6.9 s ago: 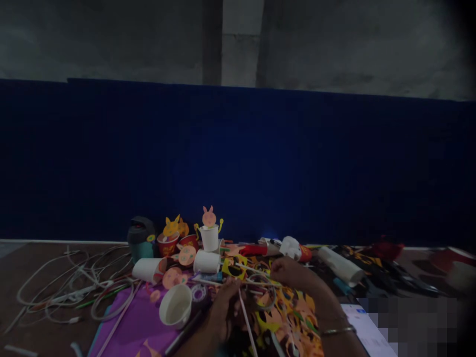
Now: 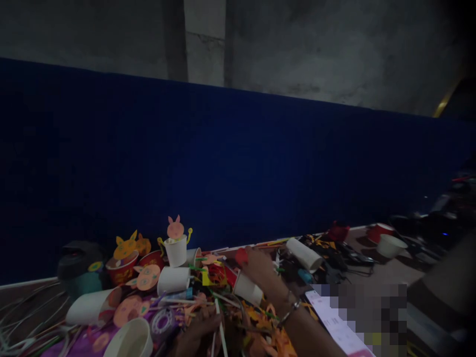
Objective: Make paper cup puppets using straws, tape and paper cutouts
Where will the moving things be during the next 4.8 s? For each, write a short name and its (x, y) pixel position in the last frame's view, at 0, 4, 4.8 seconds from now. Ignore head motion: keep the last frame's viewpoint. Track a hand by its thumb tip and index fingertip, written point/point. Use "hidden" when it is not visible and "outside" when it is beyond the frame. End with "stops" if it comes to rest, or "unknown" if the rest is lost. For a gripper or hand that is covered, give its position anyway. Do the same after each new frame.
bunch of white and orange straws: (221, 325) (208, 330) (214, 335)
pale pink straw: hidden (211, 218) (203, 235)
white paper cup: (248, 289) (237, 289) (237, 289)
left hand: (219, 300)/(226, 295) (208, 291)/(209, 306) (213, 296)/(216, 302)
right hand: (244, 263)/(243, 252) (218, 233)/(220, 231) (218, 249)/(218, 252)

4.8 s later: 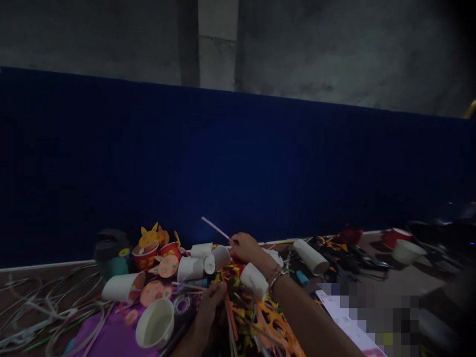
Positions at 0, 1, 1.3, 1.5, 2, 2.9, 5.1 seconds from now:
pale pink straw: (216, 229) (213, 241) hidden hidden hidden hidden hidden
white cup puppet with pink rabbit head: (202, 251) (202, 251) (202, 251) (202, 251) (188, 238) (186, 244) (221, 248)
right hand: (231, 243)/(231, 246) (223, 243)/(226, 239) (221, 244)/(224, 240) (221, 247)/(223, 242) (214, 254)/(215, 251) (206, 262)/(207, 254) (169, 270)/(170, 263)

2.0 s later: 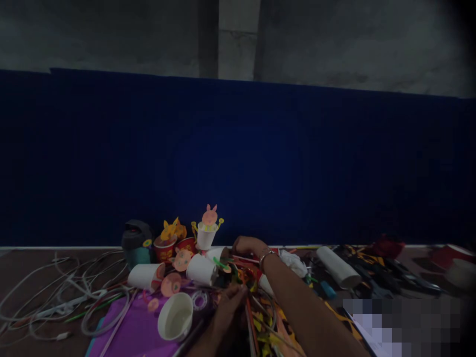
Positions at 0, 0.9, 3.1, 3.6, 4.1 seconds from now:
white cup puppet with pink rabbit head: (206, 234) (206, 240) (242, 248) stops
red paper cup with gold print: (187, 246) (187, 246) hidden hidden (220, 263)
right hand: (231, 252)/(232, 249) (224, 260)/(224, 252) (187, 264)/(188, 257) unknown

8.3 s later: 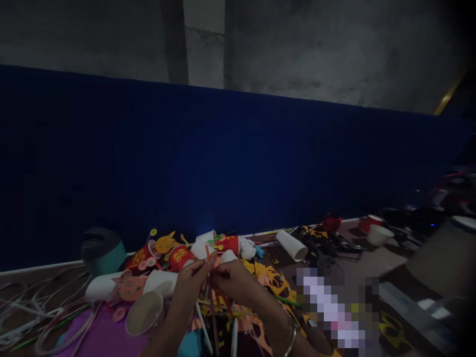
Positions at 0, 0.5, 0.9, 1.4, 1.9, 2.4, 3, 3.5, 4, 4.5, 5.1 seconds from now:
left hand: (214, 260)/(207, 277) (216, 262)/(209, 278) (214, 258)/(217, 266) (209, 256)/(211, 252) (210, 256)/(209, 250) (211, 258)/(211, 256) (215, 263)/(215, 272) (215, 261)/(218, 264) (215, 262)/(218, 266) (215, 261)/(217, 267) (208, 257)/(210, 254)
right hand: (218, 280)/(215, 290) (217, 283)/(212, 291) (215, 286)/(215, 293) (214, 286)/(213, 297) (215, 287)/(217, 299) (215, 286)/(219, 295) (212, 277)/(217, 288) (214, 274)/(224, 285) (213, 277)/(220, 289) stops

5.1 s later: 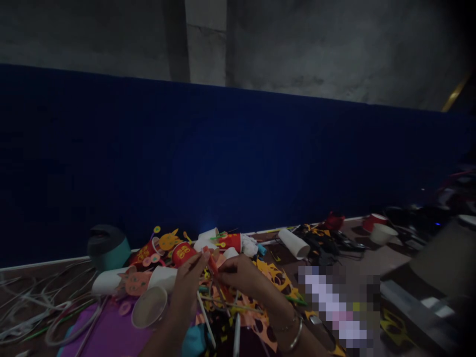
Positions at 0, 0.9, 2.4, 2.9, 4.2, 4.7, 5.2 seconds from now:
left hand: (211, 253)/(213, 250) (213, 255)/(215, 258) (206, 253)/(208, 250) (206, 253)/(207, 250) (218, 260)/(213, 262) (217, 260)/(211, 263) (212, 254)/(212, 254)
right hand: (219, 277)/(220, 284) (220, 289)/(219, 292) (225, 297)/(222, 294) (224, 284)/(226, 293) (224, 279)/(219, 286) (220, 280)/(224, 291) (222, 274)/(223, 286)

